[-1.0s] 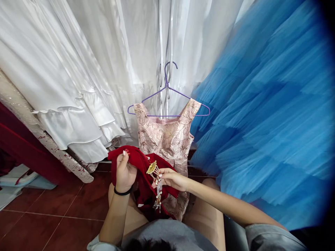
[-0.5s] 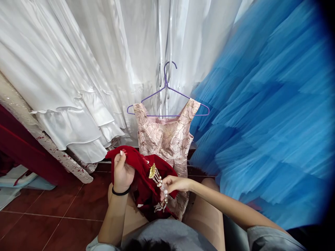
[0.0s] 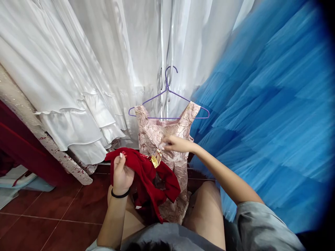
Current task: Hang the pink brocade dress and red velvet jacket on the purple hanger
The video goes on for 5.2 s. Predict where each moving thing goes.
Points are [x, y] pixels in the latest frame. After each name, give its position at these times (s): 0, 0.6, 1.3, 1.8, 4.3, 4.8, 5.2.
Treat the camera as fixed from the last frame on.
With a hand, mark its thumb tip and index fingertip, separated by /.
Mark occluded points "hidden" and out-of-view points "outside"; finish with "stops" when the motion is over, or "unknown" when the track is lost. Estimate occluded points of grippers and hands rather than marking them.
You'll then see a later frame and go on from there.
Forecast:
red velvet jacket: [146, 180] [145, 179] [127, 178] [95, 168] [141, 128] [138, 128] [142, 129]
left hand: [122, 154]/[123, 156] [125, 151]/[125, 156] [94, 165]/[90, 168] [55, 168]/[6, 176] [149, 96]/[151, 104] [148, 96]/[141, 107] [148, 98]/[137, 103]
right hand: [162, 147]/[165, 149] [141, 143]/[140, 145] [145, 158]/[139, 159] [105, 115]/[90, 119] unknown

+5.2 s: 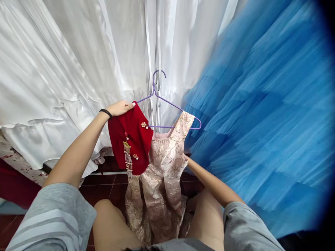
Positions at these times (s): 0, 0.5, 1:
red velvet jacket: [131, 138] [150, 131] [164, 122]
left hand: [136, 104]/[124, 110] [142, 110]/[135, 112] [142, 103]/[140, 104]

